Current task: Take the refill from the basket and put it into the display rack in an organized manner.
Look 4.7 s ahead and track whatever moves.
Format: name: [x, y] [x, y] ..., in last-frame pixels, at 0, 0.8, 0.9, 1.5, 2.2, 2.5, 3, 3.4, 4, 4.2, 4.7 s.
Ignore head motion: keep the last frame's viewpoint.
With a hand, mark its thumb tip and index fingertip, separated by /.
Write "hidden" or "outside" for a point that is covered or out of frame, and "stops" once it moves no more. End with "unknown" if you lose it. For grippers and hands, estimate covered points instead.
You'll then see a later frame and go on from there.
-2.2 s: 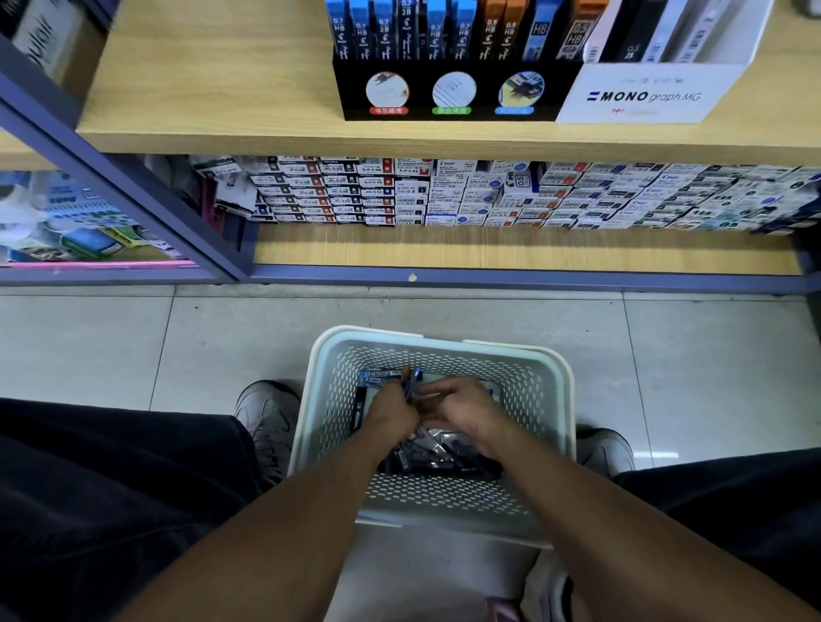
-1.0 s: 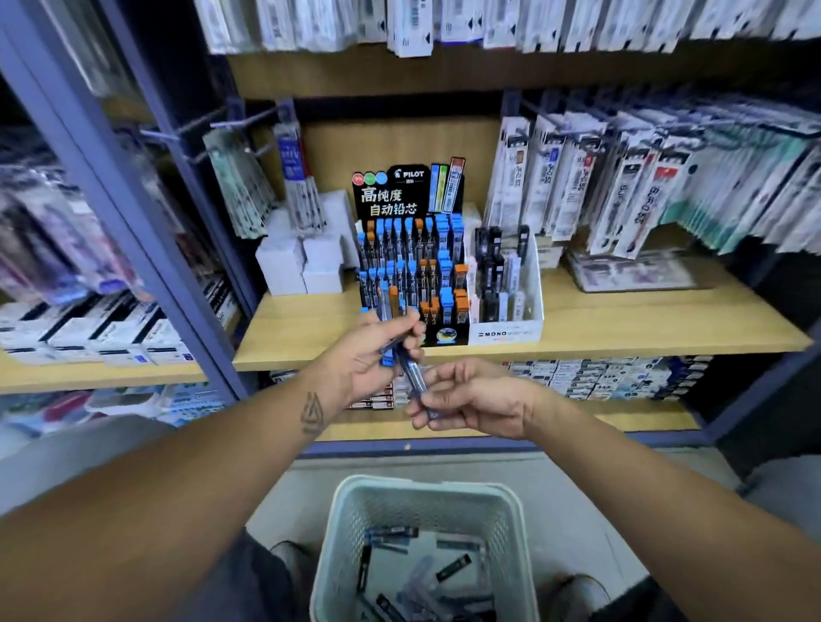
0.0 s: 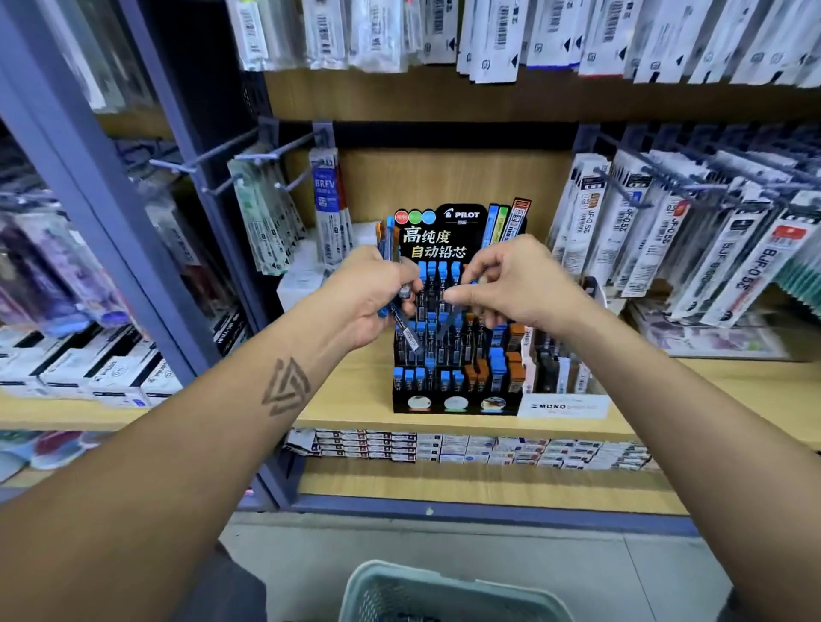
bunch of pencil lead refill cases: [390, 267] [366, 268] [359, 262] [346, 263] [349, 267] [364, 264] [348, 257] stops
slim blue-capped lead refill case: [452, 312] [453, 300] [440, 303] [399, 318] [397, 312] hidden hidden hidden hidden hidden hidden
slim blue-capped lead refill case: [405, 330] [382, 326] [380, 320] [365, 324] [369, 328] [385, 327] [423, 325] [398, 306] stops
left hand: [413, 281]/[413, 274] [389, 283]/[390, 276] [385, 277]/[386, 270] [372, 274]/[372, 269] [376, 277]/[373, 273] [386, 279]/[392, 274] [376, 270]/[375, 258] stops
right hand: [447, 299]/[467, 298] [464, 278]/[465, 272] [452, 279]/[452, 272] [399, 304]/[394, 299] [403, 295]/[396, 293] [390, 313]/[398, 312] [425, 325]/[410, 290] [395, 295]/[394, 280] [392, 302]/[395, 299] [393, 299]/[395, 300] [426, 312]/[402, 290]

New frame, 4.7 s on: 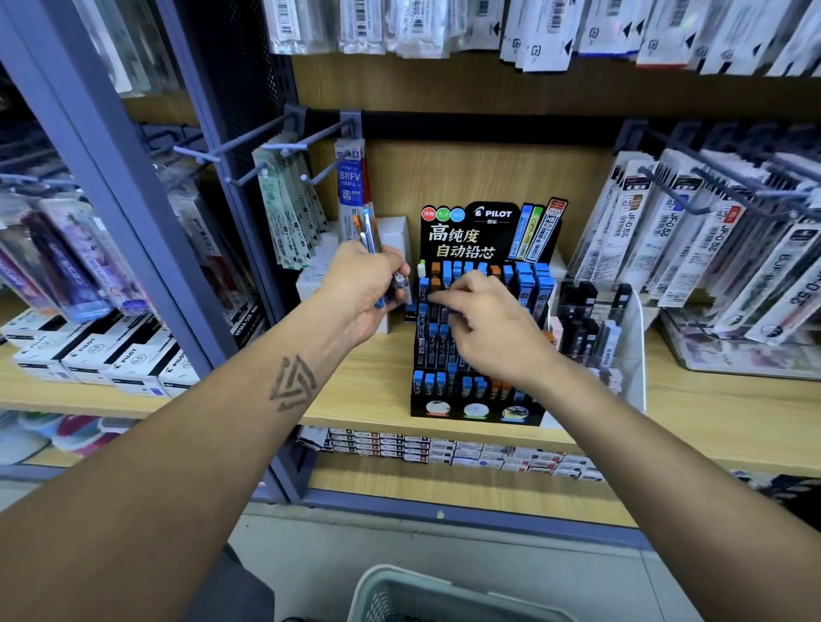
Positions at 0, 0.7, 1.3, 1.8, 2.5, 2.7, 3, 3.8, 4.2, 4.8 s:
bunch of pencil lead refill cases: [371, 254] [400, 256] [450, 270] [412, 279] [409, 259] [417, 260] [420, 260] [420, 275] [431, 282] [459, 314]
slim blue-capped lead refill case: hidden hidden [488, 314] [479, 334] [489, 313] [489, 317] [488, 322] [471, 332] [481, 316] hidden
slim blue-capped lead refill case: hidden hidden hidden hidden hidden hidden hidden hidden [449, 289] [487, 320]
left hand: [398, 267]/[399, 256] [422, 278]/[424, 276] [478, 284]/[479, 289] [441, 260]/[440, 281] [444, 258]/[439, 269] [454, 252]/[450, 265] [455, 263]/[447, 272] [447, 272]/[456, 278] [459, 283]/[467, 290] [494, 320]/[503, 321]
right hand: [456, 314]/[431, 289] [426, 301]/[433, 300] [485, 338]/[478, 282] [481, 308]/[482, 298] [504, 287]/[501, 281] [504, 292]/[502, 287] [504, 300]/[498, 294] [479, 314]/[465, 314] [505, 293]/[478, 290] [499, 306]/[498, 288]

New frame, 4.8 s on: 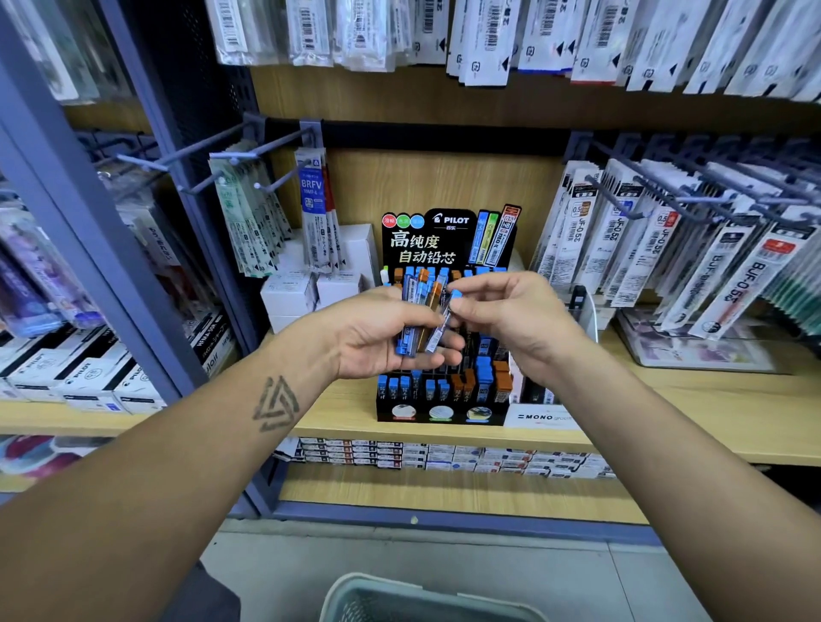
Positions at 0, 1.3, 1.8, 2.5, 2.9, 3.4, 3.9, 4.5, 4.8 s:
bunch of pencil lead refill cases: [414, 318] [372, 281] [345, 280] [351, 282] [370, 297] [404, 309] [409, 293] [407, 277] [400, 280]
slim blue-capped lead refill case: [441, 323] [423, 337] [390, 359] [383, 367] hidden hidden hidden hidden hidden
slim orange-capped lead refill case: hidden hidden hidden [363, 274] [389, 295] [438, 320] [479, 298] [459, 325] [461, 329]
left hand: [447, 323]/[457, 324] [396, 293]/[401, 299] [377, 284]/[380, 291] [382, 289]/[387, 297] [407, 308]/[413, 315] [438, 321]/[445, 332] [439, 301]/[444, 306] [440, 286]/[448, 296] [432, 289]/[441, 299]
right hand: [453, 309]/[452, 291] [429, 320]/[426, 316] [388, 349]/[386, 347] [384, 356]/[379, 360] [420, 294]/[411, 293] [460, 303]/[457, 290] [509, 282]/[511, 270] [464, 303]/[459, 297] [463, 304]/[456, 300]

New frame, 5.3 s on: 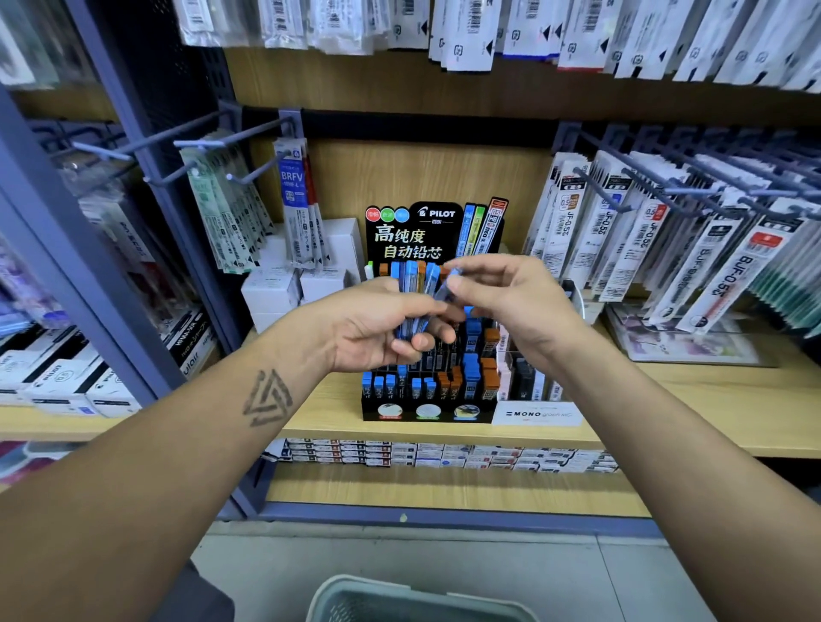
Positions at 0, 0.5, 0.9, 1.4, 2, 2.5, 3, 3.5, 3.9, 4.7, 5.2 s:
bunch of pencil lead refill cases: [409, 301] [421, 301] [418, 282] [405, 273] [354, 262] [362, 270] [362, 273] stops
slim blue-capped lead refill case: [439, 298] [469, 303] [471, 284] [464, 292] [447, 305] [433, 324] [434, 328] [421, 331] [416, 346] [406, 358] [407, 360]
left hand: [449, 311]/[459, 325] [457, 318]/[466, 329] [454, 304]/[455, 306] [441, 305]/[443, 306] [395, 289]/[398, 294] [389, 275]/[409, 283] [388, 274]/[404, 279] [386, 275]/[402, 279] [383, 277]/[397, 284] stops
right hand: [455, 286]/[451, 274] [492, 298]/[486, 280] [471, 287]/[466, 282] [493, 288]/[490, 274] [469, 285]/[466, 274] [444, 299]/[438, 292] [439, 301]/[431, 295] [430, 301]/[420, 297] [425, 315]/[418, 312] [408, 345]/[400, 343] [409, 349]/[401, 349]

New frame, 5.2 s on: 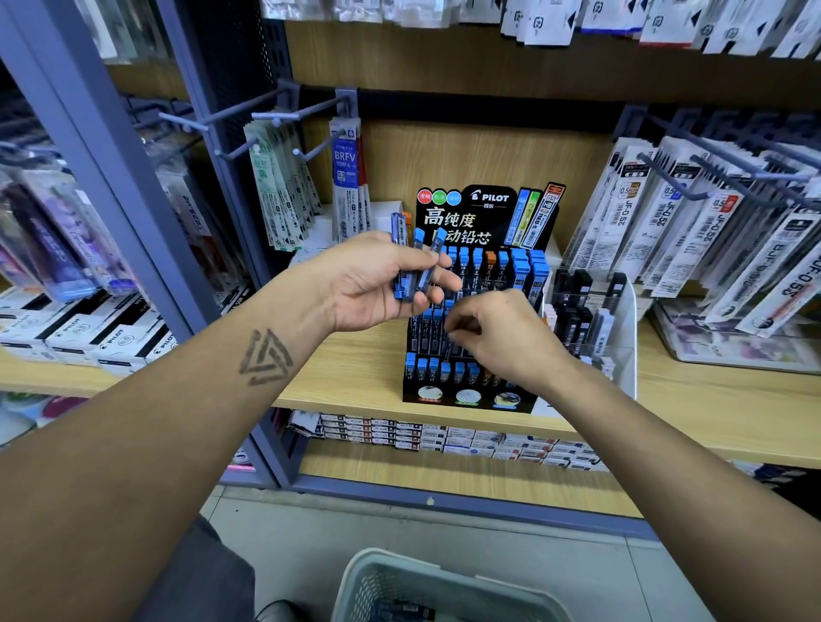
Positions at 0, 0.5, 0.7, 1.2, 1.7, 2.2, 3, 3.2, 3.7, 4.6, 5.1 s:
bunch of pencil lead refill cases: [410, 259] [411, 259] [415, 267] [448, 293] [391, 259] [387, 253] [424, 289] [450, 298] [458, 287] [417, 273] [422, 274]
slim blue-capped lead refill case: [431, 259] [431, 261] [437, 267] [476, 300] [441, 321] [422, 340] hidden hidden hidden hidden hidden
slim blue-capped lead refill case: hidden hidden hidden hidden hidden hidden [435, 295] [464, 311] [492, 302] [468, 334] [450, 341]
slim orange-capped lead refill case: hidden hidden hidden hidden hidden hidden [431, 274] [463, 286] [479, 282] [434, 270] [439, 273]
wide blue lead refill case: hidden hidden hidden hidden hidden hidden [416, 287] [444, 297] [447, 291] [405, 270] [410, 271]
left hand: [436, 263]/[449, 269] [436, 264]/[449, 270] [443, 267]/[455, 275] [483, 301]/[490, 315] [419, 261]/[427, 274] [417, 251]/[429, 264] [461, 297]/[465, 317] [484, 307]/[489, 327] [487, 311]/[493, 322] [441, 275]/[446, 296] [449, 279]/[453, 299]
right hand: [452, 334]/[444, 332] [463, 334]/[440, 337] [473, 323]/[448, 327] [500, 283]/[495, 267] [453, 300]/[446, 296] [422, 332]/[418, 330] [467, 273]/[457, 263] [485, 287]/[480, 275] [515, 282]/[512, 277] [479, 318]/[465, 309] [466, 343]/[444, 340]

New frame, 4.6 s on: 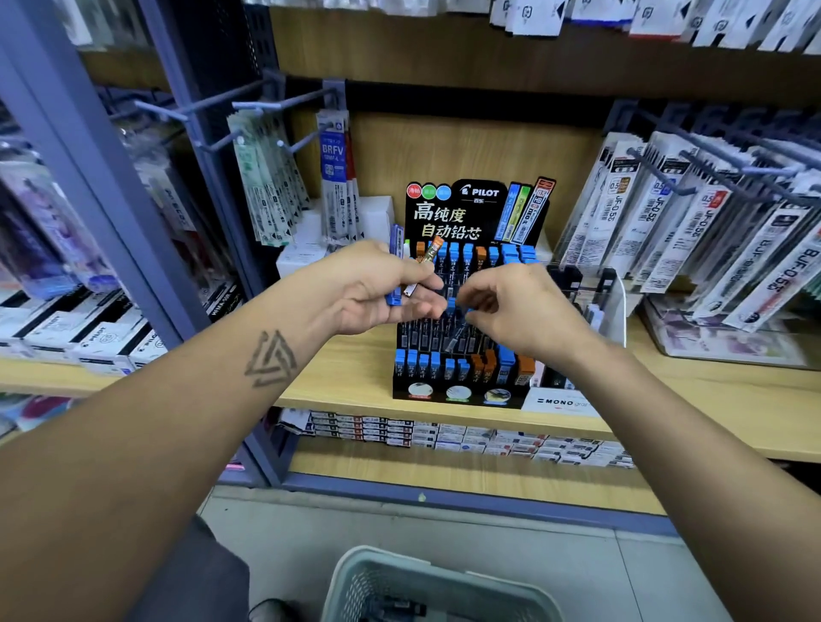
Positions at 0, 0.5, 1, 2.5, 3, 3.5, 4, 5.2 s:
bunch of pencil lead refill cases: [407, 269] [411, 270] [429, 278] hidden hidden hidden hidden hidden
slim blue-capped lead refill case: [458, 331] [440, 338] hidden hidden hidden hidden hidden hidden
slim orange-capped lead refill case: [423, 265] [429, 269] [450, 274] [494, 304] [493, 298] hidden hidden hidden
wide blue lead refill case: [394, 265] [399, 267] [415, 276] [434, 263] [451, 280] [512, 284] [583, 255] [529, 298]
left hand: [431, 270]/[436, 292] [438, 275]/[443, 296] [456, 286]/[463, 305] [450, 261]/[464, 269] [467, 278]/[477, 287] [496, 282]/[496, 282] [485, 259]/[505, 258] [485, 312]/[517, 295]
right hand: [469, 315]/[455, 305] [456, 340]/[434, 336] [475, 301]/[464, 287] [502, 275]/[495, 271] [511, 269]/[502, 267] [536, 300]/[539, 288] [594, 238]/[590, 220] [551, 280]/[529, 276]

